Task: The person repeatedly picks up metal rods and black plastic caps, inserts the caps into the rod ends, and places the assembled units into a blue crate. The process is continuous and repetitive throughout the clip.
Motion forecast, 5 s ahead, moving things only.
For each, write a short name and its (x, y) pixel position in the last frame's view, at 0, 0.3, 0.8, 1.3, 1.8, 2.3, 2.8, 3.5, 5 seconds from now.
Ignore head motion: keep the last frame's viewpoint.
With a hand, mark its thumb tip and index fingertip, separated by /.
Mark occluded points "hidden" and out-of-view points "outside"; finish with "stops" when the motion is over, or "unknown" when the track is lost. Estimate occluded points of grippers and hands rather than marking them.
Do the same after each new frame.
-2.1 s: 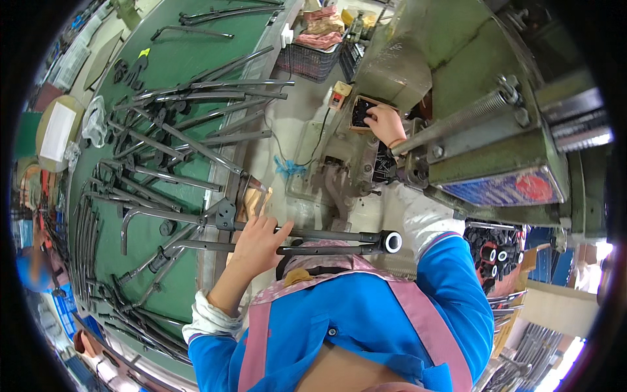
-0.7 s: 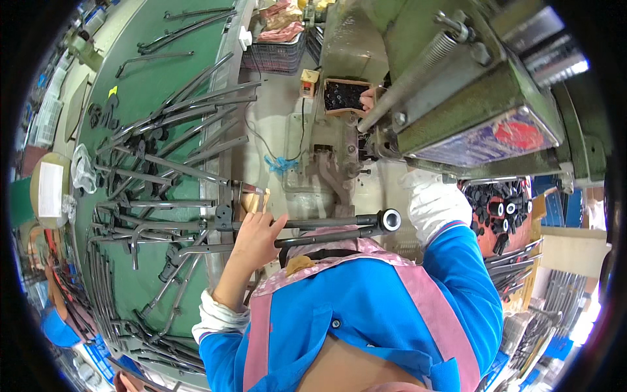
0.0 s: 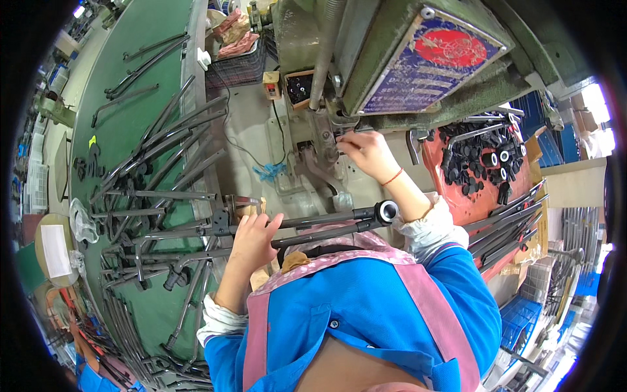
black tube frame with white ring hinge: (294, 223) (306, 219) (388, 213) (394, 212) (401, 215) (416, 222) (425, 221) (417, 227) (371, 202)
curved flat dark metal bar: hidden hidden (498, 222) (504, 220) (531, 192) (507, 188) (497, 187) (482, 202) (430, 186)
left hand: (270, 244)/(281, 218) (287, 235)/(292, 206) (313, 220)/(321, 208) (341, 237)/(338, 215) (351, 248)/(347, 222) (384, 247)/(383, 225) (389, 243)/(395, 226) (392, 252)/(388, 217) (339, 190)/(337, 179)
right hand: (339, 149)/(343, 145) (327, 236)/(319, 211) (410, 227)/(409, 210) (467, 226)/(467, 224) (480, 188)/(488, 179) (443, 179)/(447, 179) (427, 192)/(434, 189) (412, 214)/(419, 209) (427, 204)/(430, 180)

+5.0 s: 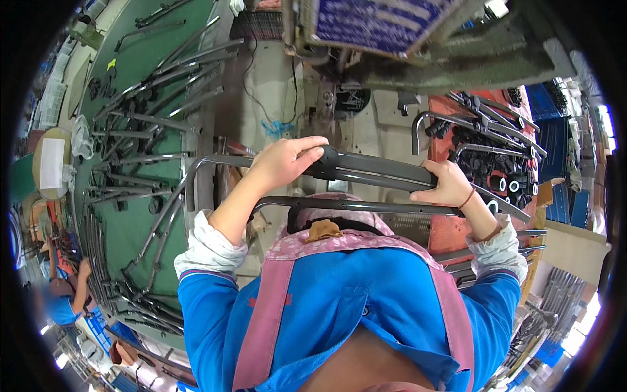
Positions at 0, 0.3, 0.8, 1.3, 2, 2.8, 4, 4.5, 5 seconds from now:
black tube frame with white ring hinge: (353, 177) (349, 136) (358, 131) (361, 133) (357, 133) (353, 132) (341, 188) (372, 207) (377, 211)
curved flat dark metal bar: (416, 174) (411, 139) (412, 131) (410, 132) (407, 135) (414, 143) (450, 205) (453, 212) (448, 212)
left hand: (319, 153)/(323, 142) (312, 93)/(315, 90) (324, 98)/(311, 93) (317, 103)/(316, 97) (330, 96)/(316, 110) (331, 88)/(317, 104) (290, 153)/(288, 158) (336, 183)/(333, 182) (346, 189)/(342, 188)
right hand: (413, 199)/(425, 176) (415, 170)/(429, 148) (420, 163)/(428, 139) (418, 162)/(417, 130) (410, 159)/(423, 144) (407, 170)/(420, 137) (394, 213)/(415, 191) (443, 193)/(447, 197) (471, 182)/(472, 184)

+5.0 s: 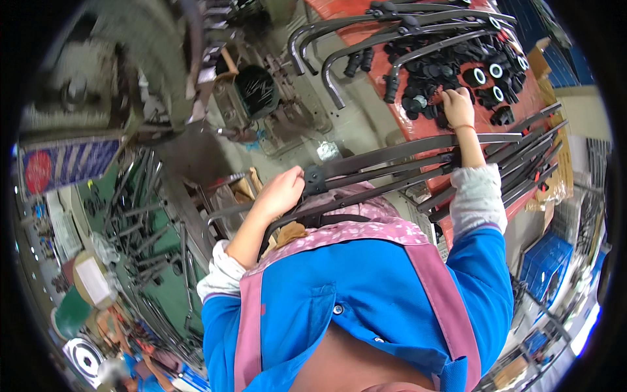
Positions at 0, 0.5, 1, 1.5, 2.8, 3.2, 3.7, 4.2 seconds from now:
black tube frame with white ring hinge: (348, 180) (344, 182) (346, 180) (348, 174) (403, 50) (406, 31) (407, 26) (411, 19)
curved flat dark metal bar: (411, 148) (407, 145) (407, 143) (409, 141) (463, 14) (458, 2) (433, 2) outside
round black plastic cap: (451, 90) (325, 165) (324, 163) (326, 162) (391, 37) (364, 37) (351, 37) (348, 25)
bunch of assembled black tube frames: (411, 20) (411, 20) (411, 20) (411, 20) (411, 20) (411, 20) (424, 2) (446, 9)
left hand: (299, 180)/(300, 179) (305, 170)/(305, 170) (305, 167)/(307, 166) (321, 169)/(308, 175) (332, 77)/(327, 69) (330, 71)/(325, 69) (367, 8)/(356, 9) (380, 10)/(371, 14)
right hand: (442, 92)/(445, 93) (327, 168)/(323, 159) (323, 163)/(322, 155) (325, 157)/(331, 150) (455, 48)/(431, 14) (443, 46)/(457, 43) (436, 32)/(428, 37) (433, 27)/(426, 29)

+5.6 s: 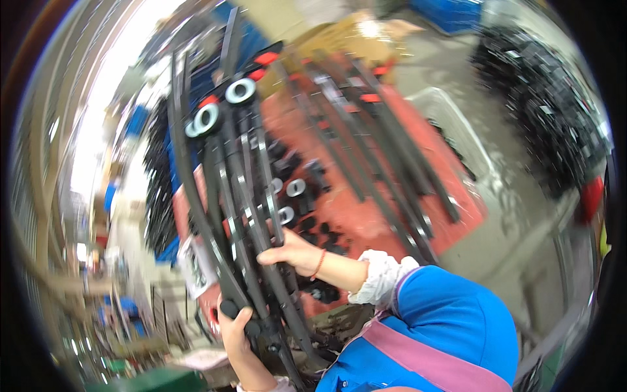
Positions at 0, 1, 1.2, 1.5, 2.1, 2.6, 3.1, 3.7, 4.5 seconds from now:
black tube frame with white ring hinge: (250, 265) (581, 147) (584, 118) (571, 74) (542, 24) (515, 10) (507, 18) (504, 13) (504, 13)
curved flat dark metal bar: (191, 191) (572, 97) (576, 84) (567, 53) (540, 12) (514, 1) (507, 9) stops
round black plastic cap: (251, 328) (589, 163) (590, 120) (573, 67) (538, 10) outside (499, 6) outside outside
bunch of assembled black tube frames: (235, 235) (577, 134) (581, 109) (570, 72) (541, 25) (516, 12) (511, 21) stops
left hand: (251, 309)/(232, 284) (548, 159)/(525, 136) (555, 127)/(534, 111) (550, 87)/(535, 81) (537, 44)/(527, 43) (519, 27)/(512, 29) (508, 40)/(502, 33) (467, 36)/(457, 38) (480, 46)/(481, 54)
right hand: (259, 255)/(249, 232) (569, 145)/(556, 133) (572, 125)/(562, 118) (565, 95)/(558, 93) (553, 52)/(546, 51) (535, 36)/(531, 37) (521, 44)/(520, 51) (520, 43)/(528, 52) (523, 46)/(530, 50)

